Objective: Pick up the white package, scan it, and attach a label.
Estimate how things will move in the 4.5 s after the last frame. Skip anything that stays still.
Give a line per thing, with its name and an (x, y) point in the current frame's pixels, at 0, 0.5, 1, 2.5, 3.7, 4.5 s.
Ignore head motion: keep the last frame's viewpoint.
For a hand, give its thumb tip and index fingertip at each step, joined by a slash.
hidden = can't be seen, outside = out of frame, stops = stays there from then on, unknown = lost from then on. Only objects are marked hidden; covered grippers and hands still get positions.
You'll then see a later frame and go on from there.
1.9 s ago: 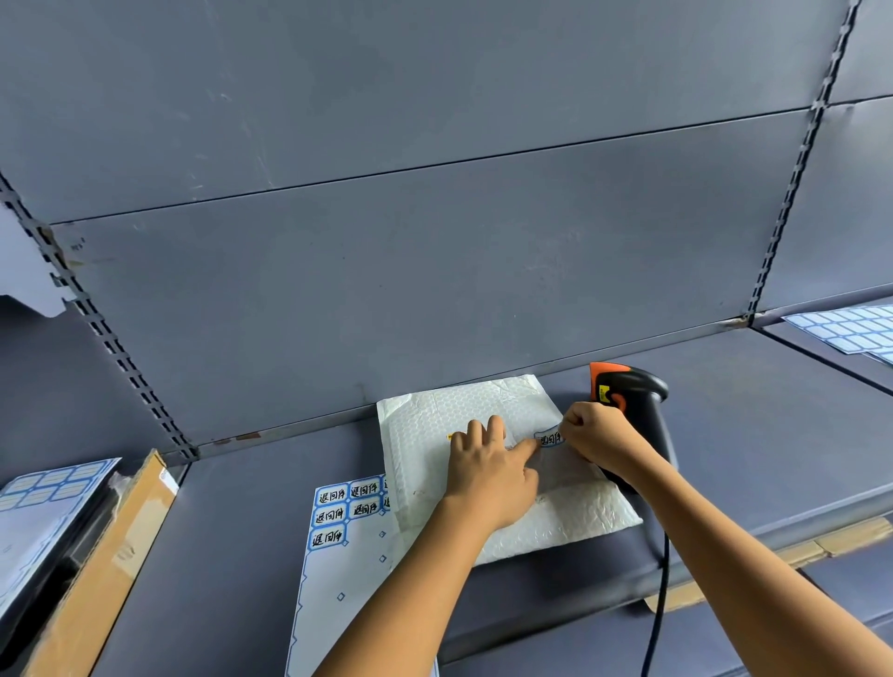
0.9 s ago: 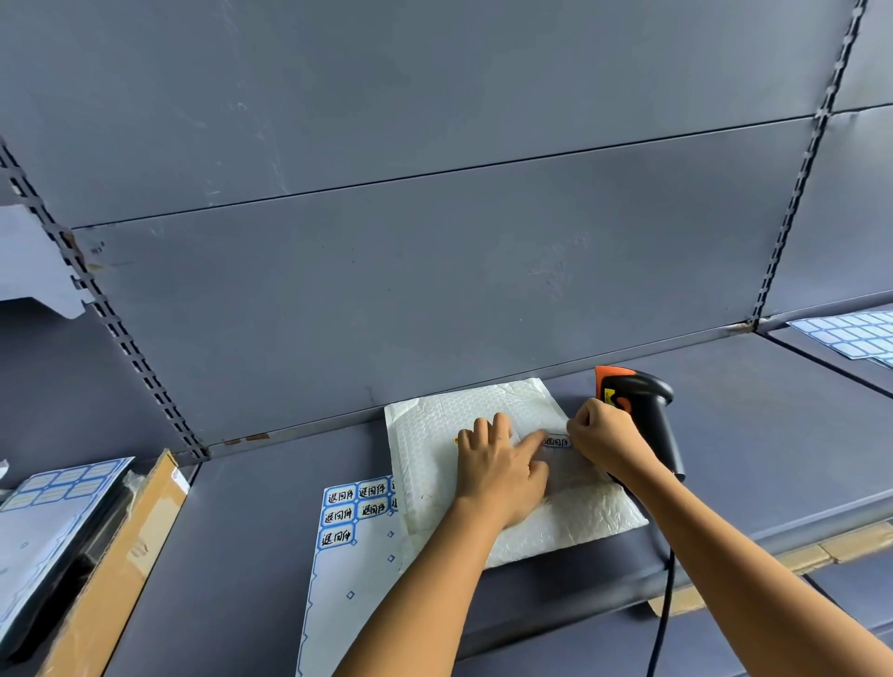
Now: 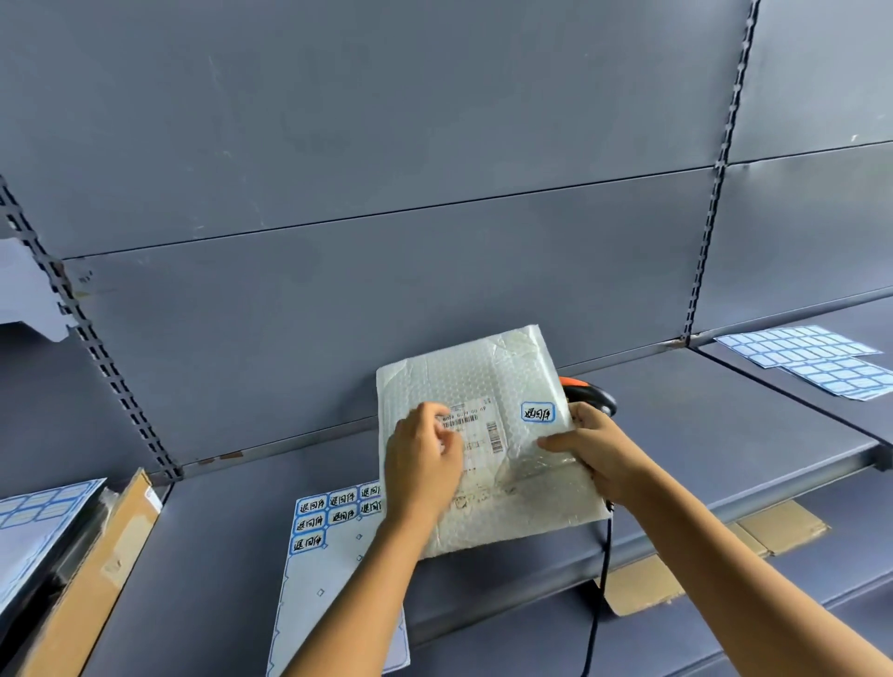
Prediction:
white bubble mailer: (484, 438) (735, 425) outside hidden outside outside
small blue-bordered label: (537, 412) (835, 419) outside hidden outside outside
left hand: (442, 428)/(445, 414) (550, 450)/(562, 438) (891, 593)/outside unknown
right hand: (538, 447)/(540, 421) (847, 475)/(831, 430) outside unknown

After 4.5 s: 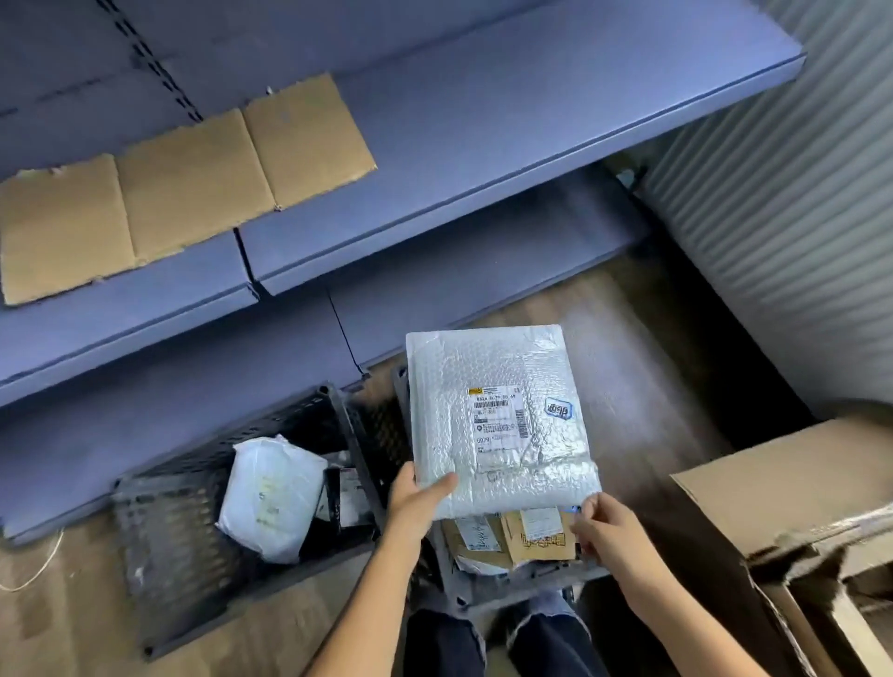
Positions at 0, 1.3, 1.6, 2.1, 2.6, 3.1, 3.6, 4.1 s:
small blue-bordered label: (558, 409) (544, 395) (542, 395) (539, 397) (539, 397) (539, 397) (539, 397) hidden
left hand: (465, 468)/(432, 465) (487, 453)/(474, 419) (478, 467)/(467, 430) (474, 482)/(465, 446) (484, 538)/(495, 500) (436, 532)/(438, 503) (303, 550)/(297, 531) (294, 525)/(291, 518)
right hand: (579, 534)/(587, 524) (521, 468)/(512, 441) (523, 472)/(514, 441) (505, 493)/(481, 455) (510, 557)/(497, 515) (481, 535)/(474, 516) (335, 538)/(328, 524) (310, 487)/(308, 484)

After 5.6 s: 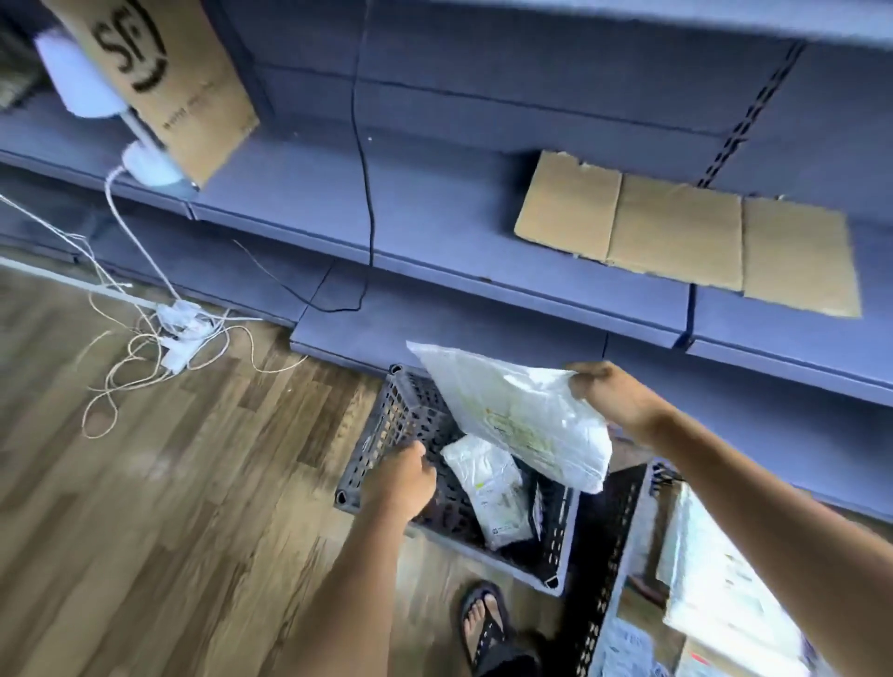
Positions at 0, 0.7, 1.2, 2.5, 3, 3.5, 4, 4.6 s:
crinkled white package: (519, 413) (587, 78) outside outside outside outside outside outside
left hand: (424, 456)/(422, 447) (372, 324)/(323, 247) (63, 183)/(74, 88) outside outside outside outside outside

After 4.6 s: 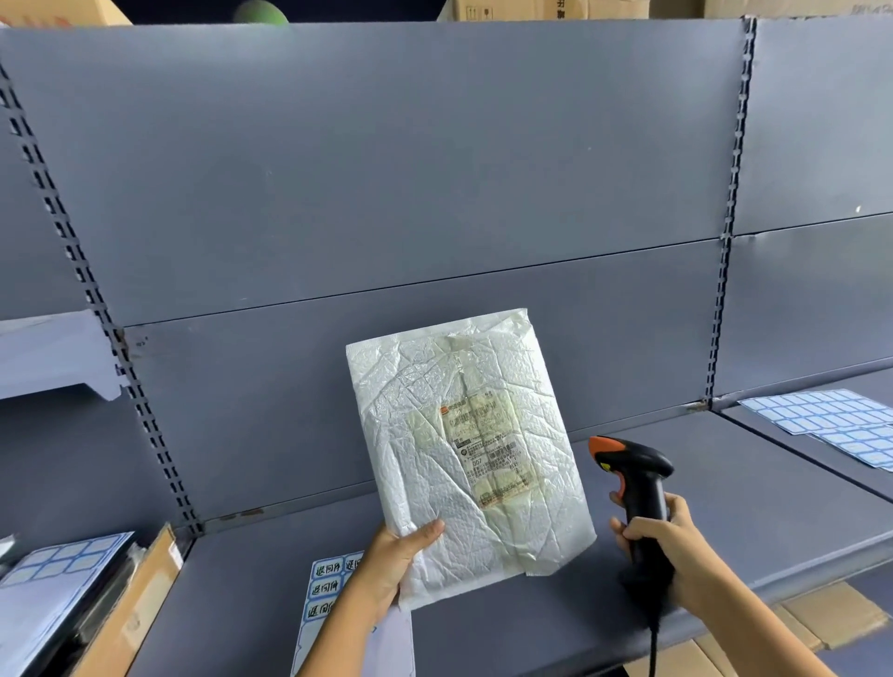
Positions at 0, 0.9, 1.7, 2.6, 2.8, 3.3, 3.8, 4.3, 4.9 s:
crinkled white package: (469, 455) (457, 455) (456, 456) (468, 451) (472, 443) (464, 487) (497, 532) (493, 546) (493, 546)
black and orange barcode scanner: (642, 510) (529, 473) (572, 460) (624, 488) stops
left hand: (453, 532)/(441, 510) (447, 531)/(441, 507) (450, 529)/(443, 508) (446, 531)/(445, 511) (444, 528)/(445, 513) (400, 511)/(389, 523) (334, 595)/(330, 563) (345, 613)/(334, 577) (318, 619)/(314, 584)
right hand: (620, 532)/(635, 491) (522, 524)/(548, 489) (540, 484)/(578, 459) (611, 490)/(652, 497) (567, 463)/(588, 444) (526, 481)/(519, 470) (546, 529)/(556, 529) (433, 548)/(413, 541) (338, 607)/(328, 594)

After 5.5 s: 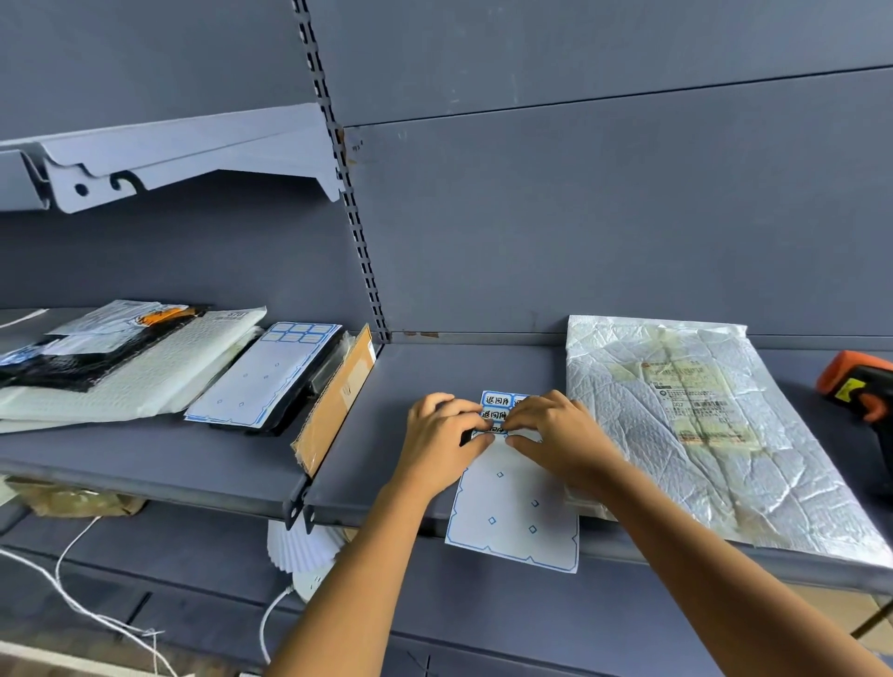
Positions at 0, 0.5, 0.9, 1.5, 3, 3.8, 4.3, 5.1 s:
small blue-bordered label: (494, 427) (493, 428) (495, 421) (548, 379) (822, 455) (823, 457) (833, 460) (828, 443)
left hand: (491, 435)/(486, 428) (489, 429)/(486, 425) (491, 427)/(490, 408) (488, 426)/(490, 408) (766, 472)/(774, 447) (779, 483)/(769, 477) (813, 498)/(813, 447) (699, 405)/(706, 387)
right hand: (506, 431)/(498, 419) (503, 424)/(499, 425) (504, 418)/(502, 425) (569, 381)/(560, 382) (835, 466)/(826, 459) (832, 474)/(829, 465) (826, 472)/(826, 471) (771, 398)/(762, 413)

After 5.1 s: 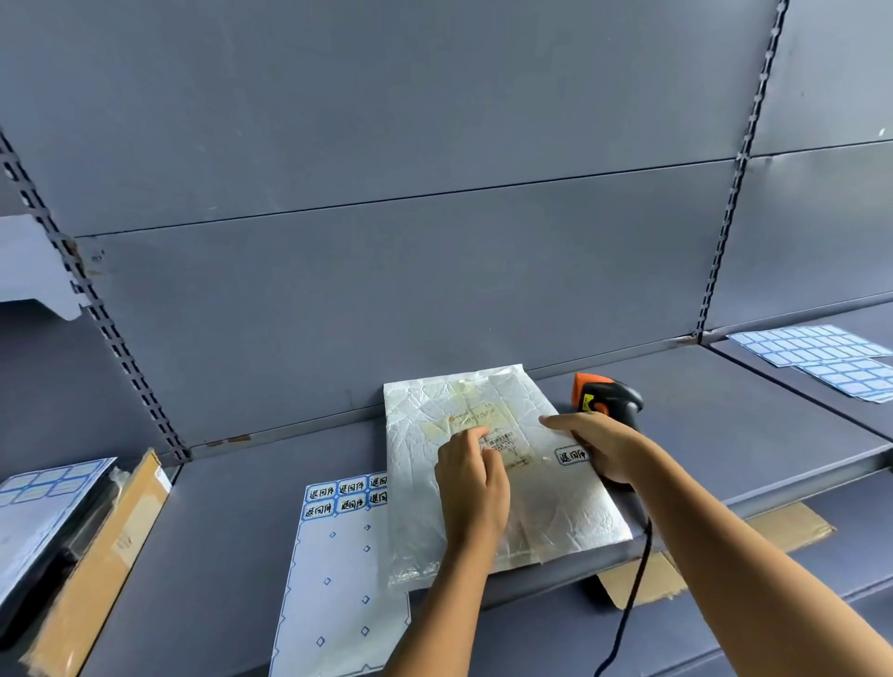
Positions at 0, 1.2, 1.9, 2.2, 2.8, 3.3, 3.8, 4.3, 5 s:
crinkled white package: (491, 468) (580, 415) hidden hidden hidden outside outside outside outside
small blue-bordered label: (572, 454) (696, 431) hidden hidden hidden hidden outside outside outside
left hand: (485, 449)/(491, 430) (423, 469)/(447, 467) outside outside outside outside outside outside outside
right hand: (536, 426)/(537, 438) (649, 483)/(649, 418) unknown

